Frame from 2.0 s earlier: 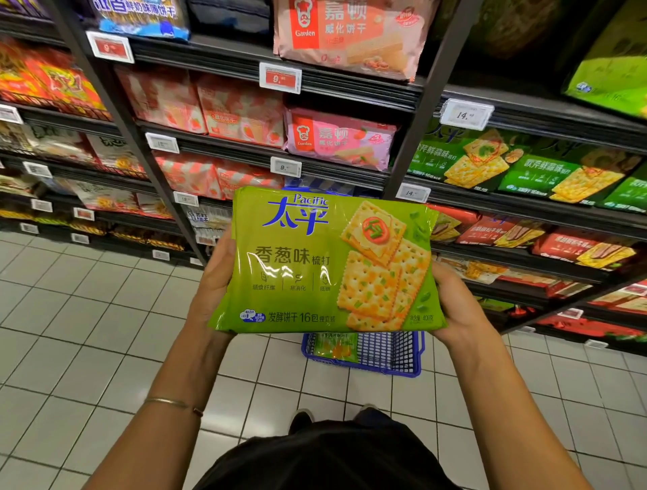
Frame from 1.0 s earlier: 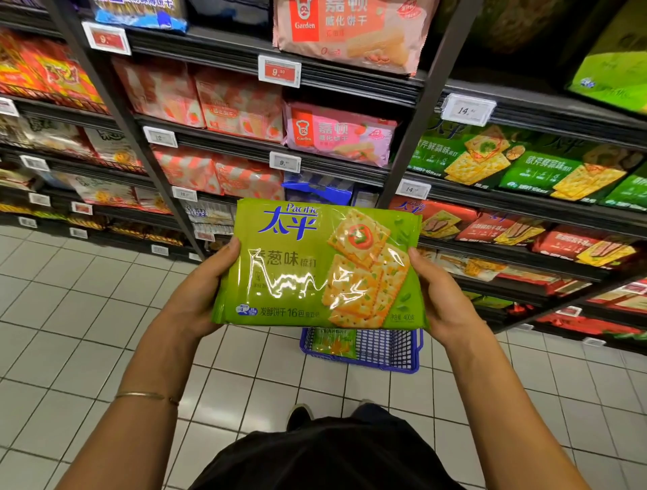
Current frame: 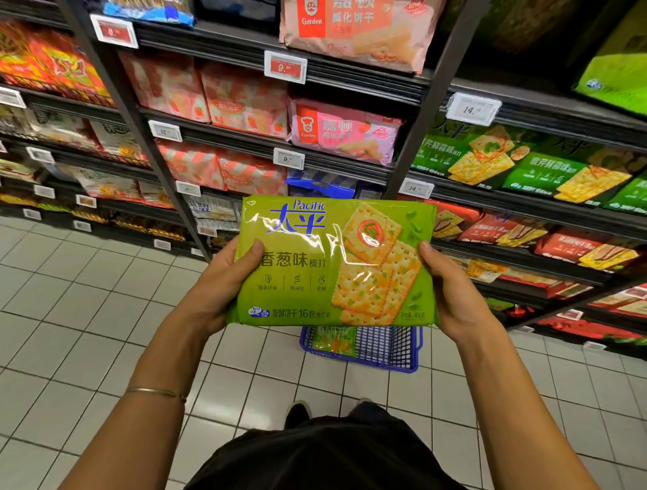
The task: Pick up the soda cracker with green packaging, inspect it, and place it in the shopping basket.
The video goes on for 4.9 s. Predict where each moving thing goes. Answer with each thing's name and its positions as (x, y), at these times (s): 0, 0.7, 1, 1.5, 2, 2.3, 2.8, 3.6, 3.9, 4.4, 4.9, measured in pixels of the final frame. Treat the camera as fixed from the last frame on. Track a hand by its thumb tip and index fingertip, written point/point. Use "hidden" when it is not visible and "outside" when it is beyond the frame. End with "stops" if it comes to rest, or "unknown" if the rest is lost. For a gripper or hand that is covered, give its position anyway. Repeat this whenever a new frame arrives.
green soda cracker pack: (336, 262) (341, 267) (340, 265) (336, 266) (341, 267) (348, 261) (343, 235) (319, 231) (348, 252) (355, 255) (356, 251)
left hand: (262, 243)/(272, 234) (274, 262)/(274, 242) (275, 263)/(271, 240) (270, 259)/(269, 239) (275, 257)/(280, 244) (279, 244)/(281, 238) (241, 244)/(289, 221) (307, 216)/(295, 211) (320, 224)/(307, 213) (303, 247)/(321, 255) (294, 251)/(320, 254)
right hand: (415, 245)/(393, 241) (418, 251)/(398, 236) (414, 248)/(399, 234) (411, 260)/(391, 244) (403, 261)/(394, 241) (412, 258)/(400, 240) (410, 249)/(393, 234) (316, 294)/(354, 225) (343, 284)/(350, 250) (384, 274)/(363, 250) (391, 239)/(368, 239)

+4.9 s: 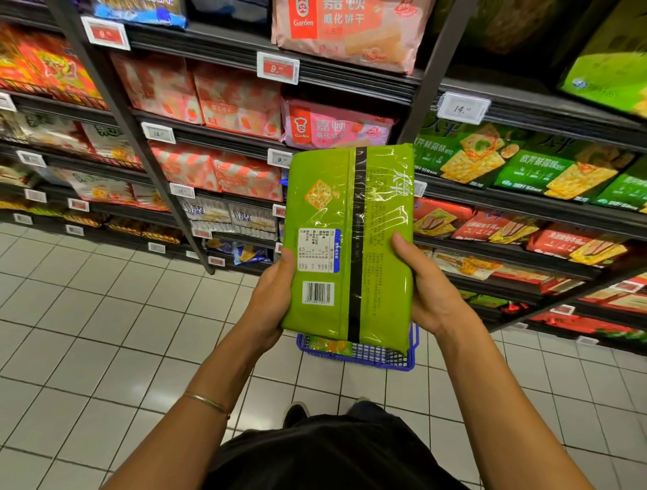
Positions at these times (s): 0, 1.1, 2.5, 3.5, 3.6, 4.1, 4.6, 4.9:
green soda cracker pack: (350, 248) (346, 258) (356, 260) (346, 251) (347, 250) (348, 256) (359, 282) (387, 289)
left hand: (289, 249)/(315, 252) (302, 251)/(309, 250) (291, 218)/(320, 218) (249, 215)/(289, 226) (245, 214)/(291, 226) (258, 233)/(298, 246) (284, 260)/(305, 270) (317, 233)/(345, 246)
right hand: (384, 235)/(361, 236) (385, 250)/(370, 239) (432, 258)/(367, 260) (444, 212)/(402, 214) (441, 211)/(400, 215) (435, 215)/(397, 218) (430, 245)/(398, 257) (450, 288)/(425, 284)

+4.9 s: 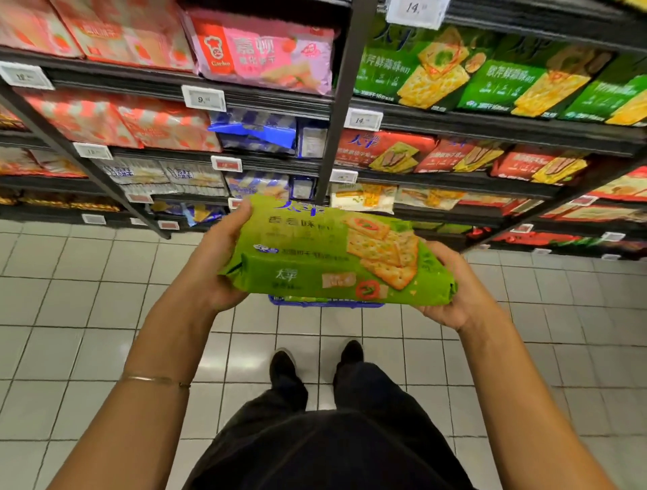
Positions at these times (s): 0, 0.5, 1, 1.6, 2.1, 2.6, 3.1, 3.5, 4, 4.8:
green soda cracker pack: (339, 255) (429, 218) (477, 179) (446, 149) (457, 121) outside outside outside outside outside
left hand: (247, 201)/(284, 211) (450, 141)/(418, 157) (536, 136)/(514, 118) (463, 120)/(458, 102) (448, 75)/(442, 79) outside outside outside outside outside
right hand: (408, 243)/(382, 241) (449, 259)/(441, 260) (464, 221)/(451, 219) (466, 172)/(456, 156) (495, 137)/(477, 126) outside outside outside outside outside

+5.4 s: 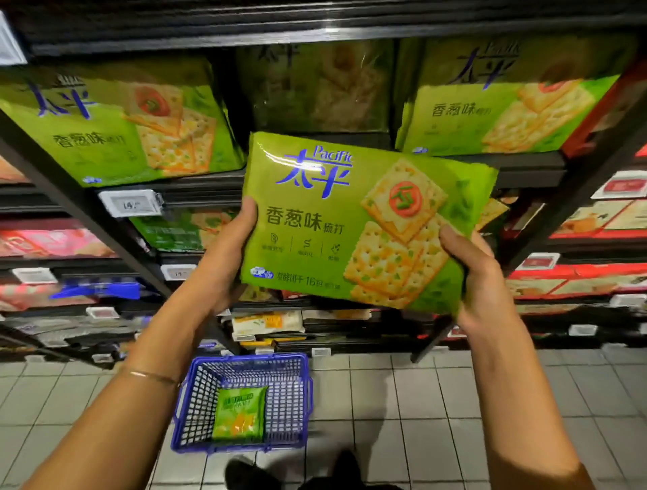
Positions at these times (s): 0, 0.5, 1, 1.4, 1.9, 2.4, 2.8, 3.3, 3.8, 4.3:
green soda cracker pack: (362, 224) (328, 339) outside outside outside outside outside outside (355, 463) (256, 443)
left hand: (253, 198)/(291, 212) (244, 372)/(287, 387) outside outside outside outside outside unknown
right hand: (437, 234)/(428, 212) (386, 284)/(387, 295) outside/(338, 458) outside/(388, 456) outside outside outside (442, 453)/(374, 405) (495, 418)/(442, 397) (349, 404)/(323, 402)

